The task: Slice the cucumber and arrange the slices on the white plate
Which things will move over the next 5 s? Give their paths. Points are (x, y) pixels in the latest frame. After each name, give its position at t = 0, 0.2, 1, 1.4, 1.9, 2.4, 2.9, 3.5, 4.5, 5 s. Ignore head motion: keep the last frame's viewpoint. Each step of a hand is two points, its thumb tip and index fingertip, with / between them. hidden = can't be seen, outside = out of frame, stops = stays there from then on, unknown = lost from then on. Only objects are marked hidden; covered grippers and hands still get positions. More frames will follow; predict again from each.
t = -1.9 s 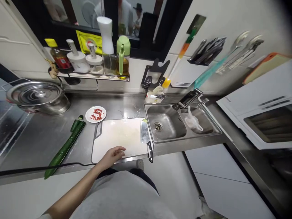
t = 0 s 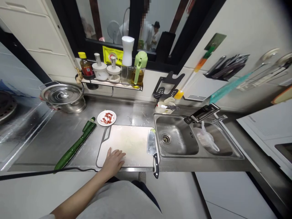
white square plate: hidden hidden hidden (207, 175) (180, 148) (177, 138) (161, 126) (138, 117) stops
left hand: (122, 160)/(126, 155) (122, 161)/(126, 155) (121, 161)/(124, 156) (122, 162)/(124, 156) (123, 162)/(125, 157) (122, 156)/(124, 152) (120, 153)/(121, 150) (117, 154)/(118, 150) stops

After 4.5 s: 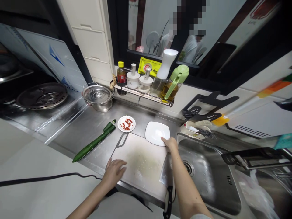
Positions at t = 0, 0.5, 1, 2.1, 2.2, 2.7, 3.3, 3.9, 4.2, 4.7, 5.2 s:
long green cucumber: (94, 144) (94, 144) (94, 144) (100, 142) (102, 142) (106, 148) (116, 158) (114, 159) stops
black-handled cleaver: (167, 180) (167, 180) (167, 180) (168, 179) (168, 179) (168, 179) (168, 180) (163, 175) (155, 171) (144, 167) (143, 168)
left hand: (125, 167)/(127, 164) (125, 166)/(128, 164) (127, 157)/(129, 155) (106, 141)/(107, 133) (106, 143)/(107, 134) (111, 151)/(113, 141) (123, 161)/(129, 155) (130, 164)/(134, 154) (135, 162)/(139, 159) stops
right hand: (161, 138)/(168, 141) (161, 138)/(168, 141) (168, 150)/(170, 149) (167, 185)/(172, 185) (167, 185)/(172, 185) (167, 185)/(171, 186) (167, 186)/(170, 187) (164, 183)/(163, 183) (158, 181)/(156, 181) (144, 179)/(143, 178) (143, 184)/(141, 180)

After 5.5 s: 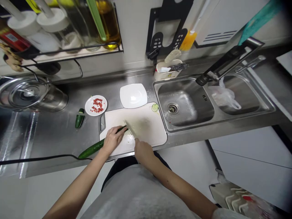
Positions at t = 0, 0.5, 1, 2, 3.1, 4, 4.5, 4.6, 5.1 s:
black-handled cleaver: (132, 133) (131, 132) (131, 131) hidden (142, 136) (134, 132) stops
thin cucumber slice: hidden hidden hidden hidden (132, 128) (121, 114) stops
left hand: (123, 133)/(127, 128) (123, 133)/(126, 128) (123, 133)/(126, 128) (123, 133)/(127, 127) (133, 128)/(134, 125) (123, 125)/(124, 123) (126, 131)/(128, 129) stops

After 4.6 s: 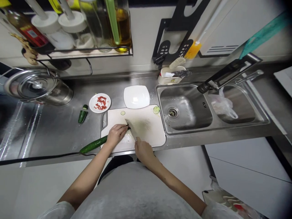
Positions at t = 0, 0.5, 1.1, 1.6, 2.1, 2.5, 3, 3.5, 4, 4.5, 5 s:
black-handled cleaver: (133, 133) (133, 131) (133, 132) (132, 131) (133, 133) (137, 132) (144, 136) (143, 134) (146, 131) (134, 131) (133, 132)
thin cucumber slice: hidden hidden hidden hidden hidden (133, 125) (134, 127) (132, 121) (124, 114) stops
left hand: (127, 130)/(129, 128) (126, 129)/(128, 128) (126, 129)/(128, 129) (126, 129)/(128, 128) (126, 129)/(128, 128) (123, 122)/(124, 118) (133, 126)/(134, 124) (130, 120)/(131, 120) (124, 112)/(125, 112) (126, 130)/(127, 127) (126, 130)/(128, 127)
right hand: (137, 143)/(137, 140) (137, 143)/(135, 141) (137, 144)/(134, 142) (137, 144)/(134, 141) (136, 143)/(134, 142) (141, 142)/(141, 136) (148, 143)/(145, 134) (149, 144)/(147, 134) (151, 139)/(150, 135) (138, 139)/(137, 139) (135, 141)/(135, 141)

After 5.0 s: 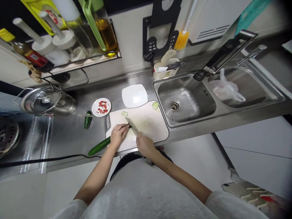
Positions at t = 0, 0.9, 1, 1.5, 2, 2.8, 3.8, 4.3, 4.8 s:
black-handled cleaver: (135, 130) (135, 130) (134, 128) (135, 130) (134, 129) (143, 127) (150, 129) (150, 128) (149, 126)
thin cucumber slice: hidden hidden hidden hidden hidden (135, 122) (126, 118) (127, 114) (128, 114)
left hand: (128, 129)/(129, 126) (128, 129)/(130, 126) (128, 129)/(130, 126) (128, 128)/(130, 126) (128, 128)/(129, 126) (129, 121)/(131, 116) (124, 118)/(125, 117) (126, 114)/(127, 113) (123, 116)/(125, 116)
right hand: (138, 138)/(138, 138) (138, 140)/(137, 138) (138, 140)/(137, 138) (138, 139)/(137, 138) (137, 136)/(137, 136) (148, 134)/(145, 126) (157, 136)/(154, 129) (158, 135)/(156, 128) (155, 133)/(152, 129)

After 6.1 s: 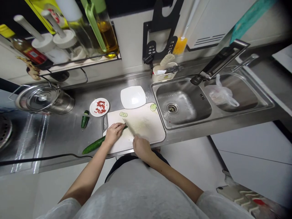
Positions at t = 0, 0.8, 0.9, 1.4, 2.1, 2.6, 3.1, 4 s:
black-handled cleaver: (132, 131) (129, 131) (129, 131) (129, 130) (129, 130) (130, 130) (131, 131) (143, 131)
left hand: (123, 128)/(126, 126) (123, 128)/(125, 127) (123, 128)/(125, 127) (123, 128)/(125, 127) (123, 128)/(126, 127) (123, 128)/(125, 127) (123, 128)/(126, 126) (134, 123)/(134, 122)
right hand: (135, 140)/(135, 140) (134, 142)/(132, 139) (134, 142)/(132, 139) (133, 142)/(131, 139) (134, 142)/(132, 140) (135, 142)/(132, 140) (135, 141)/(133, 139) (149, 139)/(146, 129)

